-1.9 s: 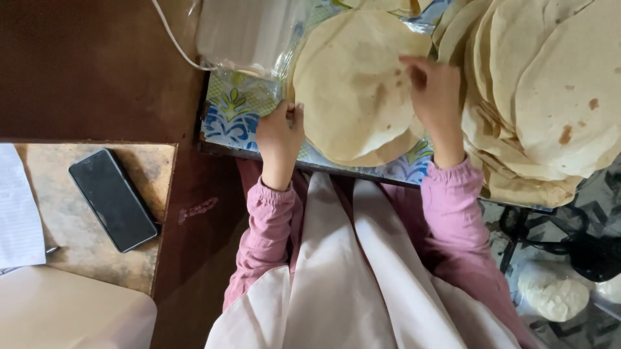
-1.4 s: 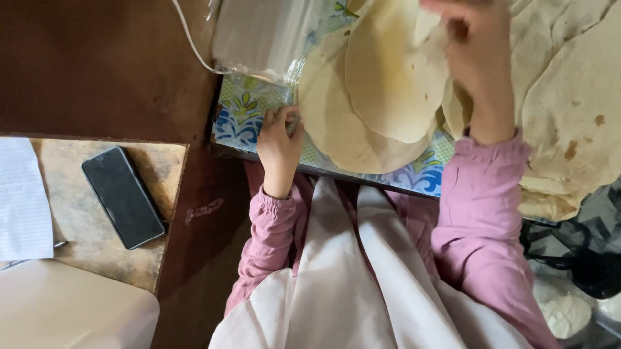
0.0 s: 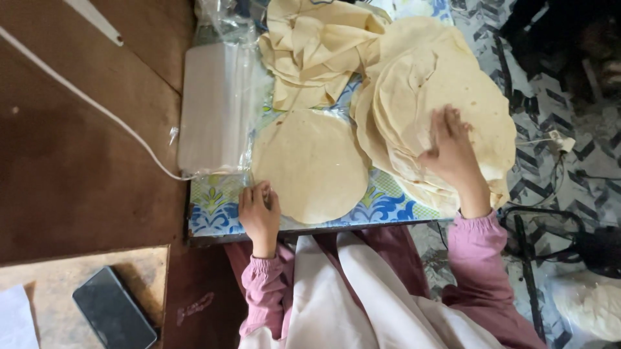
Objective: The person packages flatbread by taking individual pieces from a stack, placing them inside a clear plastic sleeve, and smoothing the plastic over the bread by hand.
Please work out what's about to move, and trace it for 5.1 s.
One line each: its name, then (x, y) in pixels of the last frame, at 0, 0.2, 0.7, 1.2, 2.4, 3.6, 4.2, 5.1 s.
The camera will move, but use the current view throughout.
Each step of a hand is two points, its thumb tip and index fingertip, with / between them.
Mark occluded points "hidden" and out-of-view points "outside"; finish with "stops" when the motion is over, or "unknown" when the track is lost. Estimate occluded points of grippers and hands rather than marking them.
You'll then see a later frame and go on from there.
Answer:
round flatbread with dark brown spots: (466, 118) (467, 115) (483, 112) (573, 200) (314, 165) (310, 162) (278, 201) (354, 30)
left hand: (271, 191)/(268, 185) (271, 191)/(267, 184) (270, 190)/(267, 183) (283, 190)/(265, 179) (273, 180)/(267, 179) (291, 193)/(268, 174) (263, 194)/(260, 188) (265, 196)/(264, 191)
right hand: (424, 155)/(439, 109) (431, 155)/(436, 116) (509, 126)/(498, 131) (592, 186)/(567, 180) (364, 150)/(366, 140) (348, 146)/(356, 139) (318, 206)/(308, 198) (435, 132)/(452, 103)

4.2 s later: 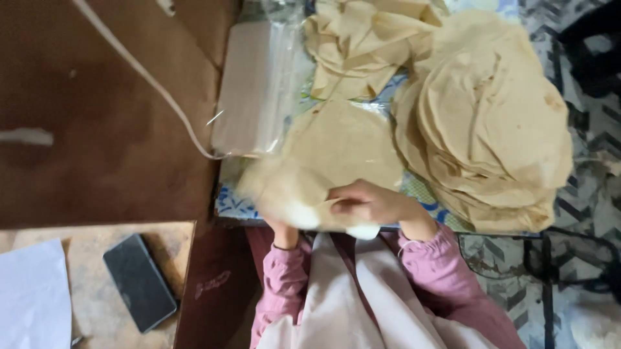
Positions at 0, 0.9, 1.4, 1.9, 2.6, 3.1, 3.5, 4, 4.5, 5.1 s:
round flatbread with dark brown spots: (299, 197) (397, 28) stops
round flatbread with small speckles: (526, 121) (526, 121) (526, 121) (526, 121) (526, 121) (519, 138) (518, 138) (535, 125) outside (346, 170)
left hand: (282, 187)/(280, 181) (285, 189)/(284, 183) (284, 188)/(284, 184) (283, 188)/(284, 184) (284, 186)/(284, 182) (283, 189)/(283, 185) (283, 191)/(283, 186) (283, 190)/(283, 186) (341, 206)/(311, 170) (304, 188)/(298, 195)
right hand: (338, 206)/(329, 196) (470, 141)/(493, 112) (470, 139)/(493, 116) (477, 131)/(495, 113) (480, 123)/(507, 105) (484, 82)/(496, 88) (488, 84)/(504, 82) (575, 97)/(564, 97) outside (397, 139)/(403, 137)

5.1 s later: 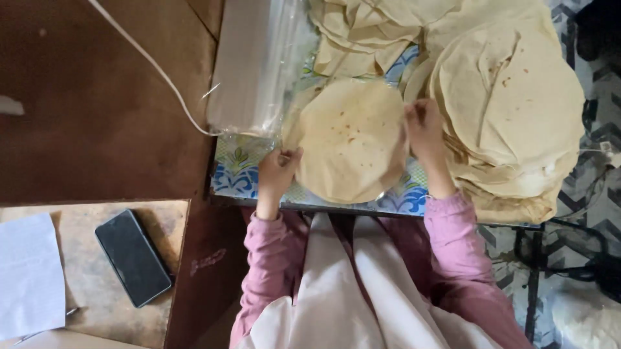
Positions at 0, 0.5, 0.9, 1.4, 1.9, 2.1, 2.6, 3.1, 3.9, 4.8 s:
round flatbread with small speckles: (349, 141) (340, 134) (338, 131) (337, 129) (339, 138) stops
clear plastic sheet: hidden hidden hidden hidden hidden (252, 74) (309, 119) (338, 147) (339, 137) (341, 138)
left hand: (305, 157)/(298, 164) (285, 153)/(281, 156) (302, 162)/(285, 153) (343, 179)/(328, 147) (335, 172)/(322, 144) (260, 113)/(243, 99) (323, 146)/(333, 135) (325, 172)/(312, 150) (291, 138)/(289, 132) (290, 125)/(293, 116)
right hand: (406, 111)/(412, 110) (392, 127)/(404, 106) (386, 157)/(390, 131) (386, 168)/(393, 136) (342, 165)/(344, 135) (341, 165)/(344, 135) (346, 159)/(350, 130) (372, 164)/(358, 144) (392, 157)/(391, 141) (389, 158)/(396, 134)

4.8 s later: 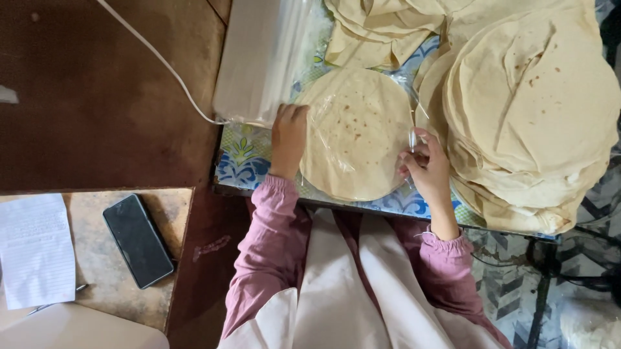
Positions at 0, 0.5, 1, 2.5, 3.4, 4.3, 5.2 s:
left hand: (303, 117)/(307, 107) (302, 111)/(301, 102) (258, 190)/(258, 179) (291, 164)/(286, 149) (339, 127)/(323, 91) (335, 120)/(315, 80) (306, 157)/(298, 138)
right hand: (405, 156)/(414, 131) (406, 153)/(412, 132) (412, 159)/(424, 121) (401, 166)/(417, 135) (354, 122)/(369, 87) (406, 105)/(401, 86) (505, 138)/(534, 117)

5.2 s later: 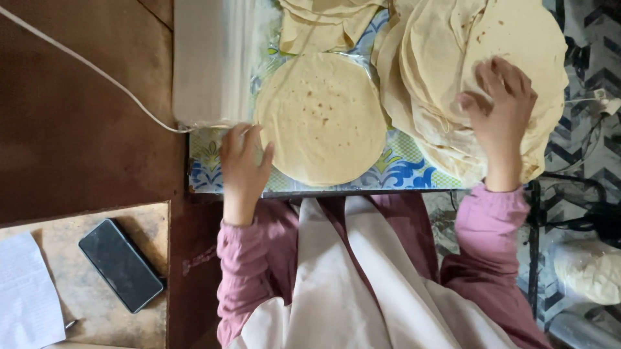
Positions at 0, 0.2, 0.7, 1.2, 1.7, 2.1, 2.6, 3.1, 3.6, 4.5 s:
creased round flatbread: (512, 58) (512, 61) (533, 52) (548, 84) (392, 253) (381, 191) (324, 115) (318, 114) (317, 117) (316, 123)
left hand: (274, 147)/(262, 129) (257, 168)/(246, 157) (258, 176)/(248, 164) (328, 187)/(317, 160) (382, 242)/(372, 219) (295, 216)/(306, 201) (276, 113)/(264, 112) (276, 135)/(253, 116) (286, 136)/(292, 114) (221, 97)/(188, 75)
right hand: (460, 95)/(483, 71) (476, 111)/(484, 78) (588, 57)/(594, 53) (606, 131)/outside (392, 242)/(390, 230) (448, 190)/(430, 179) (358, 93)/(367, 81) (369, 119)/(371, 86) (355, 130)/(357, 107) (329, 152)/(333, 115)

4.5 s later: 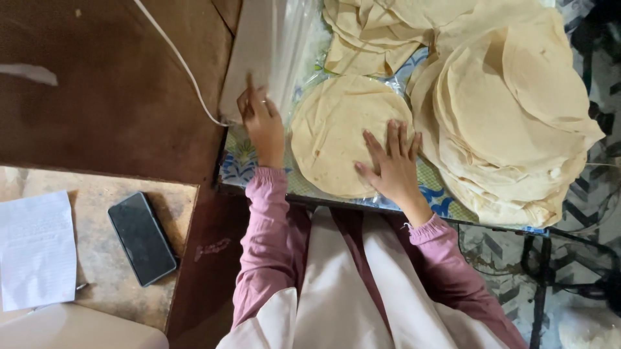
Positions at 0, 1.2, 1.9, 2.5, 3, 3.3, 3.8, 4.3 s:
clear plastic sheet: (267, 63) (290, 87) (487, 88) (356, 138) (355, 136) (352, 134) stops
left hand: (267, 100)/(244, 76) (252, 84)/(246, 74) (253, 80)/(238, 56) (243, 141)/(308, 124) (304, 134)/(303, 131) (297, 127)/(293, 124) (301, 125)/(297, 119) (328, 144)/(302, 116)
right hand: (357, 166)/(367, 132) (360, 85)/(352, 88) (493, 95)/(488, 97) (390, 134)/(402, 122) (407, 147)/(413, 136) (409, 146)/(418, 128) (401, 153)/(402, 132) (401, 160)/(406, 131)

